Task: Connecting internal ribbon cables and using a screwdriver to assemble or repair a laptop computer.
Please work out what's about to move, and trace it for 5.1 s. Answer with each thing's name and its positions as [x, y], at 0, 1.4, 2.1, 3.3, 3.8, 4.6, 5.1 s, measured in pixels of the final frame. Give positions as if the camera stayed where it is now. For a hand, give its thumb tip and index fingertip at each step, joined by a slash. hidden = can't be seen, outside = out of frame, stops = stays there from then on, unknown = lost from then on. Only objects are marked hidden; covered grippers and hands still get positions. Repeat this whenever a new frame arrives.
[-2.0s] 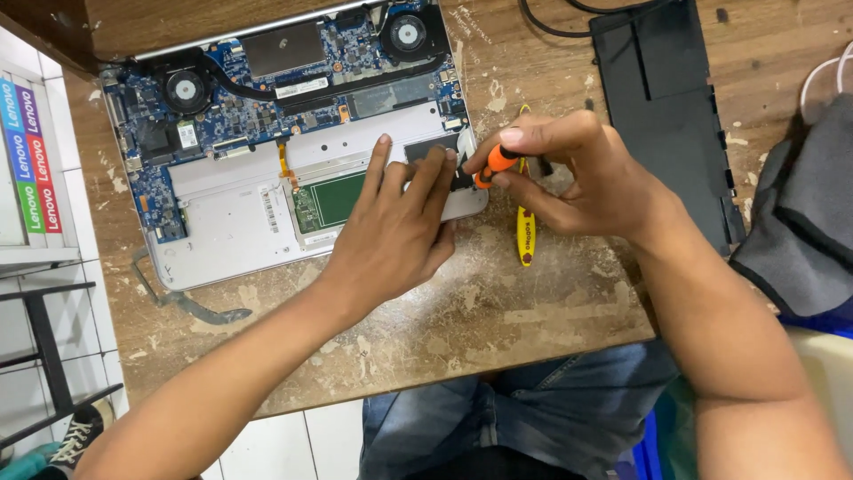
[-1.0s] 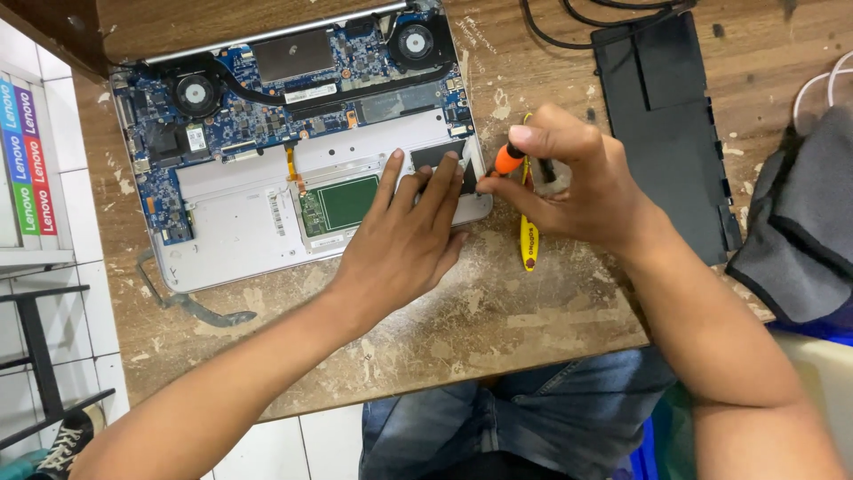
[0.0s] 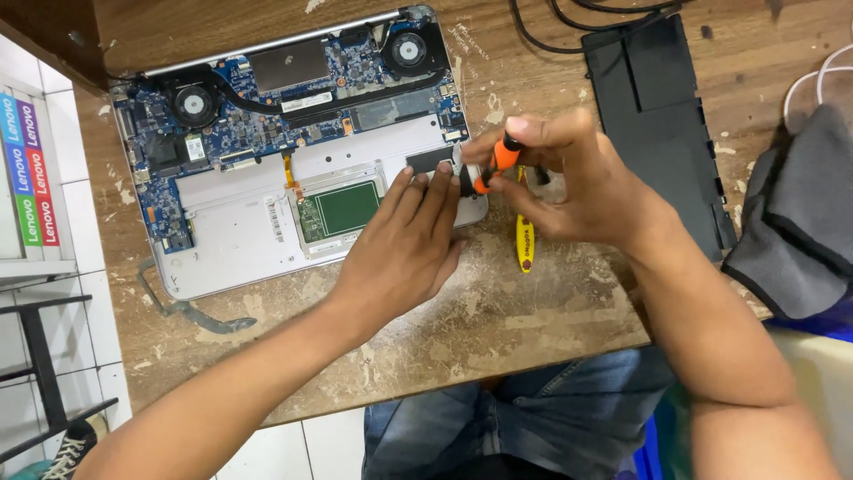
orange and black screwdriver: [501, 157] [500, 163] [496, 159] [492, 169] [505, 156] [510, 143] [507, 148]
left hand: [470, 241]/[458, 181] [464, 238]/[466, 203] [460, 239]/[466, 201] [464, 240]/[464, 207] [458, 232]/[448, 192] [444, 209]/[435, 158] [449, 212]/[439, 164]
right hand: [494, 188]/[514, 132] [482, 194]/[511, 146] [475, 188]/[511, 137] [473, 193]/[498, 141] [481, 194]/[523, 130] [486, 174]/[529, 111] [483, 180]/[520, 116]

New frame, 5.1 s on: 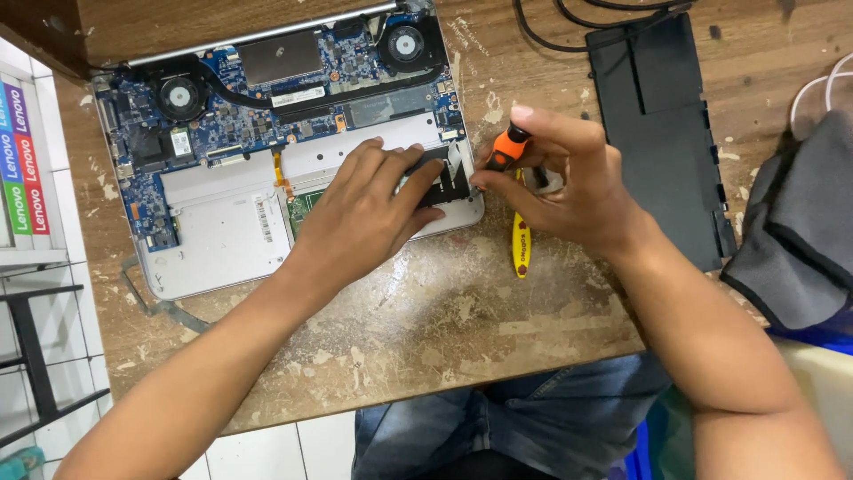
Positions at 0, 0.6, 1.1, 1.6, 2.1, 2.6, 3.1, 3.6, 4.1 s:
orange and black screwdriver: [505, 151] [501, 155] [499, 167] [497, 173] [512, 160] [512, 158] [497, 136] [488, 123] [423, 140]
opened silver laptop: [287, 153] [287, 153] [287, 153] [287, 153] [287, 153] [287, 151] [272, 161] [271, 163] [277, 160]
left hand: [445, 214]/[435, 165] [437, 202]/[433, 153] [437, 203]/[437, 178] [437, 203]/[431, 179] [449, 228]/[441, 192] [428, 226]/[448, 190] [424, 247]/[444, 215] [466, 267]/[440, 234] [490, 289]/[452, 207]
right hand: [479, 182]/[520, 119] [476, 191]/[513, 127] [483, 195]/[512, 139] [472, 201]/[503, 157] [479, 198]/[535, 137] [478, 195]/[533, 136] [471, 172]/[525, 102] [461, 150]/[539, 73] [407, 167]/[455, 103]

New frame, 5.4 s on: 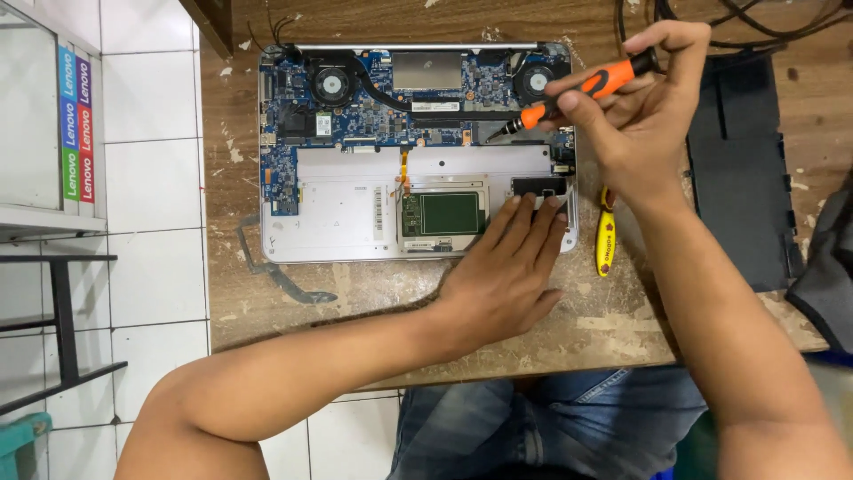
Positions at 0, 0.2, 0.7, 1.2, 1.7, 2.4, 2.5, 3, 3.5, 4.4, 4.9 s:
orange and black screwdriver: [576, 93] [577, 105] [603, 115] [606, 119] [633, 111] [615, 133] [615, 133] [613, 132] [614, 130] [611, 132] [619, 127]
left hand: [563, 294]/[561, 217] [562, 298]/[569, 215] [572, 298]/[582, 219] [576, 299]/[586, 210] [559, 243]/[549, 225] [533, 203]/[532, 186] [533, 201]/[532, 188] [529, 200]/[530, 190] [525, 196]/[522, 195] [519, 198]/[510, 204] [527, 197]/[519, 201]
right hand: [566, 89]/[629, 63] [564, 100]/[625, 67] [594, 106]/[669, 69] [594, 118]/[663, 73] [625, 103]/[698, 62] [603, 120]/[682, 78] [602, 119]/[682, 80] [604, 117]/[677, 82] [598, 119]/[670, 80] [593, 126]/[664, 84] [601, 118]/[673, 78]

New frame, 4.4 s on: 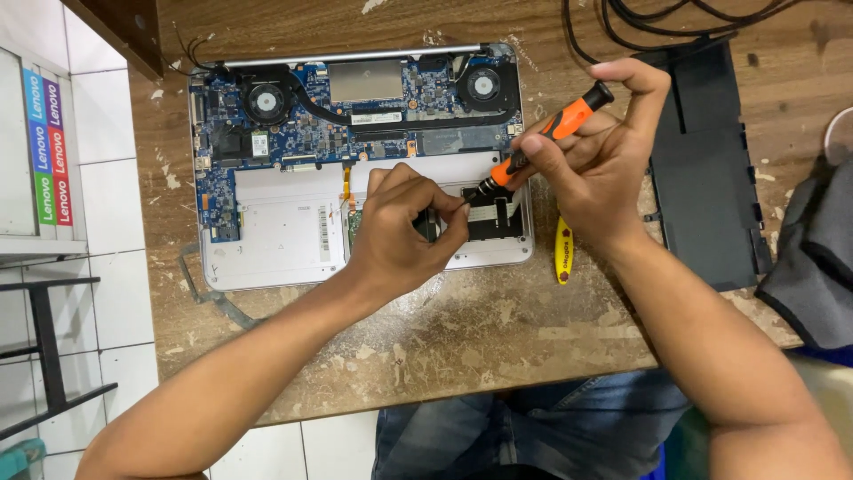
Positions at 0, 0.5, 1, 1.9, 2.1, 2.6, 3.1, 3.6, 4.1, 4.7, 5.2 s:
orange and black screwdriver: [542, 141] [549, 136] [549, 135] [546, 141] [545, 137] [541, 136] [536, 139] [511, 172] [496, 180] [489, 186] [486, 191]
left hand: [464, 211]/[454, 218] [471, 210]/[462, 214] [474, 207]/[462, 208] [470, 205]/[459, 209] [468, 203]/[455, 209] [466, 202]/[455, 209] [470, 230]/[461, 177] [478, 257]/[470, 187] [479, 263]/[468, 179] stops
right hand: [524, 136]/[590, 89] [532, 127]/[598, 82] [526, 130]/[593, 83] [521, 133]/[583, 90] [517, 135]/[576, 90] [513, 146]/[566, 80] [506, 160]/[564, 92] [479, 202]/[537, 120] [473, 203]/[507, 142] [471, 206]/[497, 147] [473, 212]/[495, 154]

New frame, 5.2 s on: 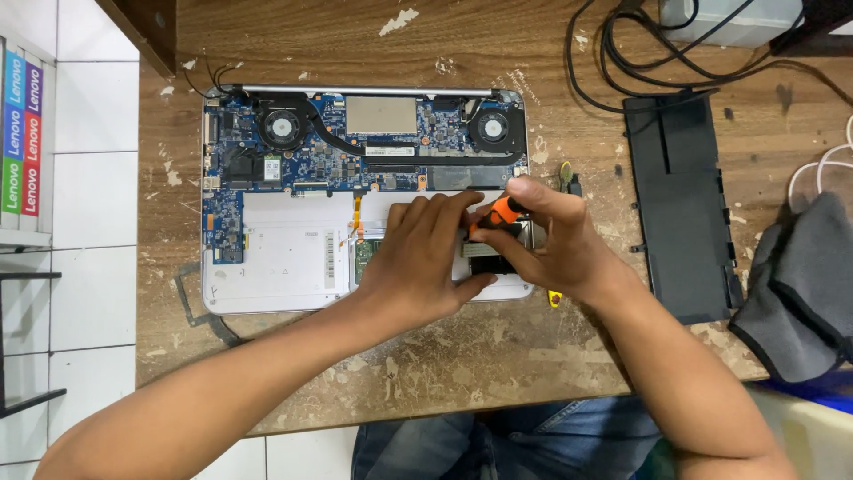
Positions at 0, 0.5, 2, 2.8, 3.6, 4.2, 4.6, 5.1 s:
right hand: [481, 235]/[510, 182] [478, 238]/[512, 194] [482, 241]/[502, 193] [481, 239]/[498, 192] [477, 242]/[504, 194] [478, 238]/[504, 181] [472, 243]/[484, 198] [473, 237]/[491, 185]

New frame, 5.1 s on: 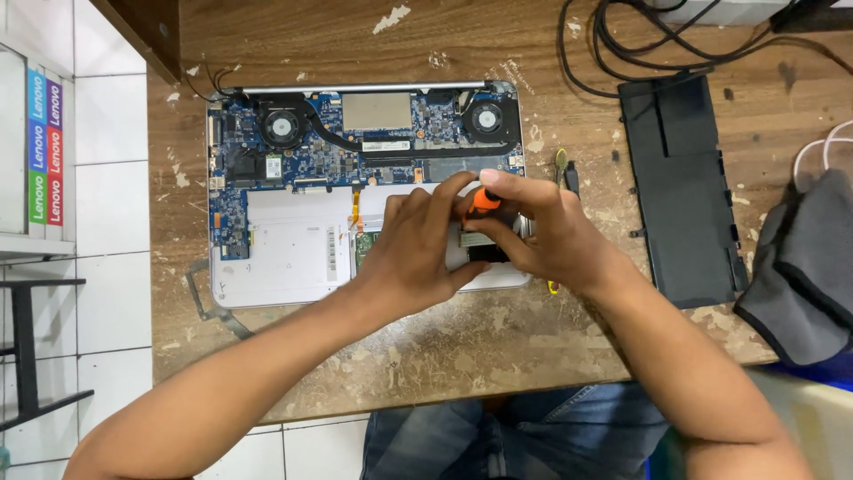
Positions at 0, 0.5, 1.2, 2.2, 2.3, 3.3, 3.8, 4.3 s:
orange and black screwdriver: [482, 201] [514, 176] [510, 183] [499, 191] [498, 192] [489, 205] stops
left hand: [478, 269]/[472, 175] [478, 260]/[482, 171] [481, 269]/[488, 167] [474, 265]/[482, 162] stops
right hand: [466, 225]/[480, 172] [494, 205]/[544, 129] [494, 213]/[536, 139] [488, 214]/[521, 151] [484, 214]/[516, 152] [469, 228]/[496, 174] [472, 230]/[490, 174] [478, 223]/[486, 171]

